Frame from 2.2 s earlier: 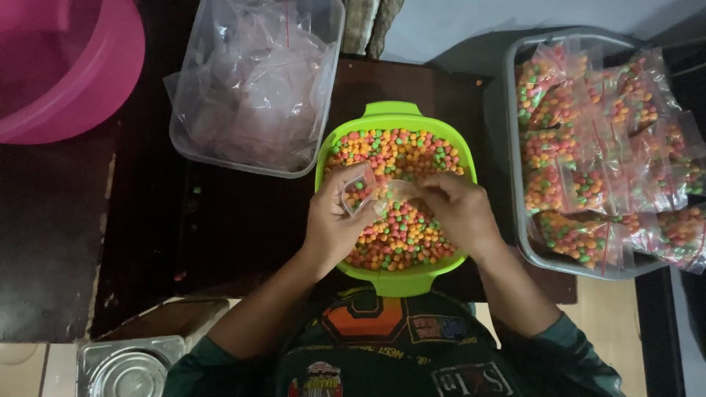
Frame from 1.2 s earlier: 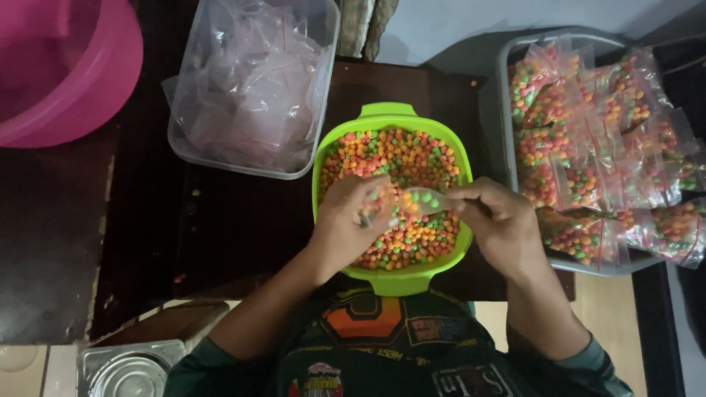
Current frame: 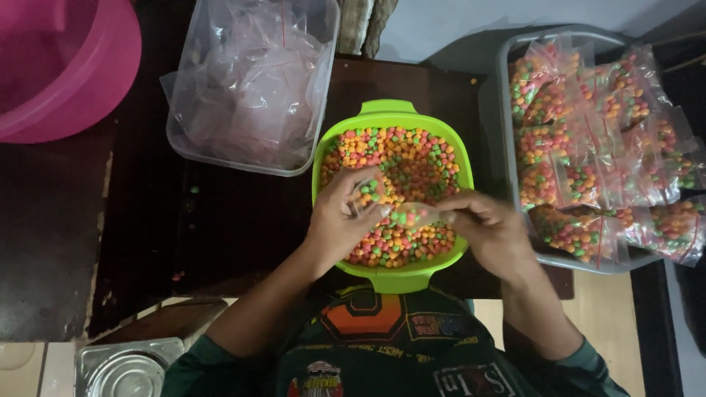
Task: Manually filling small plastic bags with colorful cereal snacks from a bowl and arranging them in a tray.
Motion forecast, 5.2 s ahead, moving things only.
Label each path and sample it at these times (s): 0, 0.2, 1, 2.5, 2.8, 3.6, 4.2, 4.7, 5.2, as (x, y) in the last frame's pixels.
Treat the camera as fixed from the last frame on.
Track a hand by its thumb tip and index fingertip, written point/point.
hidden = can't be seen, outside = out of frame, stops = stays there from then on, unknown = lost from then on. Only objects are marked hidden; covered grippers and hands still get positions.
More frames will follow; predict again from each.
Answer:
clear plastic spoon: (417, 214) (423, 206) (395, 206) hidden hidden hidden (398, 208) stops
small clear zip bag: (371, 194) (379, 204) (378, 217) (403, 220) (403, 218) (411, 216) (485, 233) (564, 234) (567, 227)
left hand: (388, 204)/(379, 171) (393, 213)/(386, 172) (396, 221)/(397, 183) (413, 243)/(411, 193) (416, 241)/(411, 195) (403, 198)/(401, 210) (400, 210)/(393, 177) (389, 210)/(385, 182) (390, 206)/(389, 180)
right hand: (446, 218)/(436, 205) (451, 210)/(442, 201) (434, 216)/(414, 213) (424, 231)/(437, 198) (429, 213)/(429, 212) (421, 206)/(421, 206) (533, 238)/(529, 239) (621, 236)/(608, 241) (620, 241)/(613, 246)

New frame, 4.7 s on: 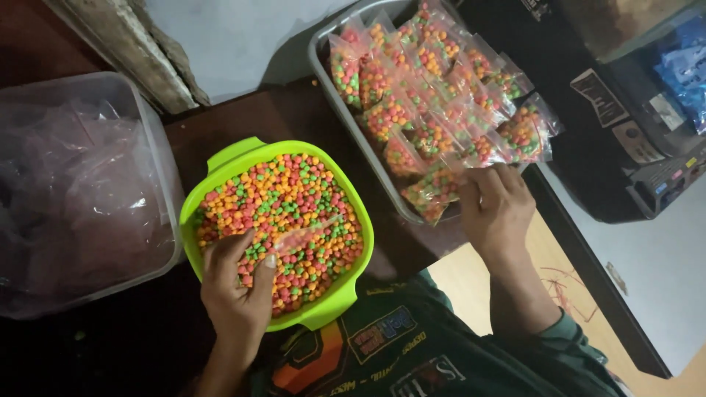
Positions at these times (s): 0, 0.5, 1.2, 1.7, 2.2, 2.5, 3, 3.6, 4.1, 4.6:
small clear zip bag: (438, 190) (434, 184) (422, 202) stops
small clear zip bag: hidden hidden hidden hidden hidden (79, 188) (256, 232) (276, 253) (277, 260) (283, 263)
left hand: (268, 255)/(250, 231) (267, 252)/(251, 229) (254, 248)/(239, 228) (132, 216)/(87, 198) (118, 232)/(94, 202) (127, 210)/(103, 195) (260, 264)/(226, 236) (263, 253)/(259, 254) (277, 257)/(265, 269) (282, 261)/(274, 264)
right hand: (475, 172)/(469, 181) (473, 179)/(470, 186) (454, 187)/(444, 180) (305, 263)/(296, 255) (302, 270)/(292, 260) (302, 274)/(293, 265) (294, 245)/(281, 203) (299, 257)/(296, 221) (292, 260)/(282, 258) (294, 262)/(292, 268)

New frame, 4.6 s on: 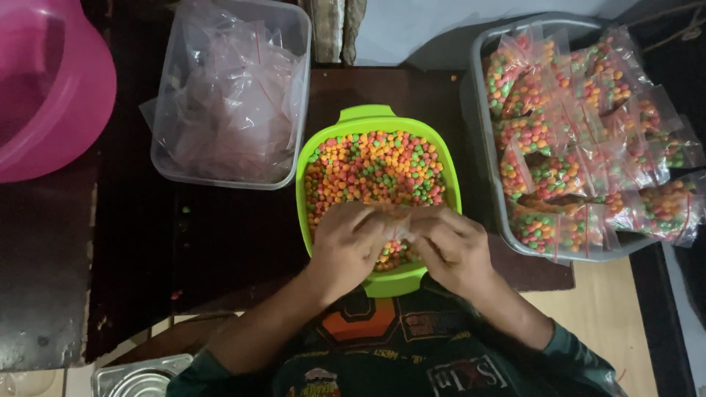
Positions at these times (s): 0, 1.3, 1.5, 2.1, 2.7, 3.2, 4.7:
clear plastic spoon: (398, 208) (398, 208) (394, 212) (382, 221) (370, 190) (369, 216) (383, 203)
small clear zip bag: (397, 226) (387, 243) (382, 233) (327, 210) (298, 202) (305, 206) (363, 216)
left hand: (397, 224)/(388, 224) (389, 244)/(398, 208) (388, 236)/(386, 205) (361, 220)/(335, 177) (314, 205)/(297, 170) (328, 222)/(303, 175) (381, 220)/(367, 184)
right hand: (407, 230)/(402, 234) (383, 273)/(387, 264) (382, 261)/(383, 254) (403, 211)/(403, 209) (392, 198)/(387, 196) (383, 208)/(379, 214) (420, 212)/(395, 206)

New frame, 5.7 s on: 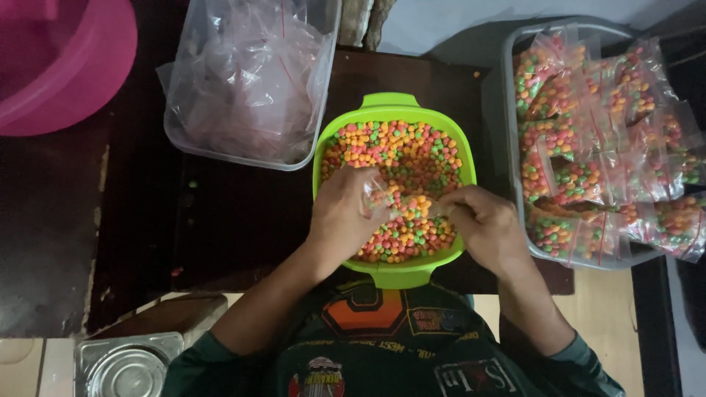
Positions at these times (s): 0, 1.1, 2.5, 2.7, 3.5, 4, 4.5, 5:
clear plastic spoon: (424, 207) (430, 187) hidden (409, 191) (415, 180) (401, 194) (400, 204) (398, 203)
small clear zip bag: (376, 196) (373, 202) (382, 215) (376, 202) (363, 194) (363, 193) (383, 210) (379, 220)
left hand: (393, 207)/(376, 174) (400, 221)/(383, 176) (400, 221)/(398, 191) (399, 216)/(384, 178) (387, 203)/(368, 164) (389, 204)/(369, 164) (403, 220)/(392, 179) (408, 231)/(398, 193)
right hand: (443, 206)/(432, 200) (467, 196)/(455, 190) (397, 212)/(390, 216) (460, 203)/(438, 205) (435, 188)/(424, 183) (423, 195)/(413, 186) (432, 207)/(413, 203) (401, 218)/(400, 218)

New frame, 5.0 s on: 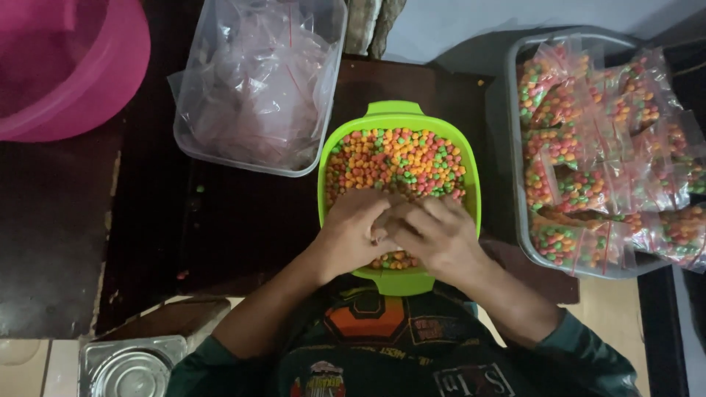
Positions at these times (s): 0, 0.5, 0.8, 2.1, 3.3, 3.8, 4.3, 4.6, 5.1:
clear plastic spoon: (401, 209) (400, 207) (419, 155) (398, 207) hidden (411, 212) (416, 209) (425, 205) (440, 188)
small clear zip bag: (382, 226) (382, 218) (354, 195) (382, 214) (357, 191) (366, 194) (369, 196) (384, 208) (361, 199)
left hand: (410, 236)/(401, 199) (403, 235)/(398, 189) (384, 212)/(358, 169) (399, 233)/(390, 187) (381, 204)/(361, 158) (391, 205)/(373, 164) (394, 211)/(376, 169) (400, 221)/(389, 179) (386, 210)/(374, 178)
right hand: (404, 224)/(403, 224) (432, 205)/(418, 211) (448, 159)/(436, 160) (401, 211)/(401, 219) (430, 206)/(424, 205) (430, 211)/(423, 205) (436, 209)/(430, 203) (447, 206)/(441, 201) (471, 195)/(466, 195)

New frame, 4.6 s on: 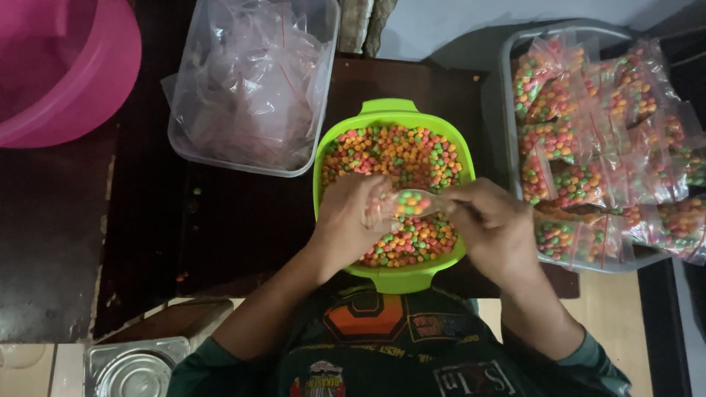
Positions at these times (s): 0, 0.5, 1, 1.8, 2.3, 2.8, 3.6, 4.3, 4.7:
clear plastic spoon: (419, 203) (435, 185) (407, 220) (414, 205) (400, 211) (439, 177) (414, 210) (399, 204) (442, 178)
small clear zip bag: (379, 206) (355, 198) (356, 195) (381, 209) (377, 209) (346, 186) (351, 191) (384, 214) (364, 197)
left hand: (396, 219)/(383, 177) (381, 209)/(368, 177) (385, 208)/(361, 167) (400, 225)/(390, 183) (396, 230)/(389, 181) (366, 195)/(355, 161) (377, 206)/(358, 164) (400, 221)/(392, 186) (393, 213)/(375, 175)
right hand: (442, 203)/(435, 198) (466, 191)/(461, 191) (413, 217)/(409, 211) (441, 213)/(436, 205) (430, 216)/(413, 212) (465, 185)/(461, 179) (429, 206)/(424, 205) (420, 203)/(409, 202) (473, 183)/(466, 177)

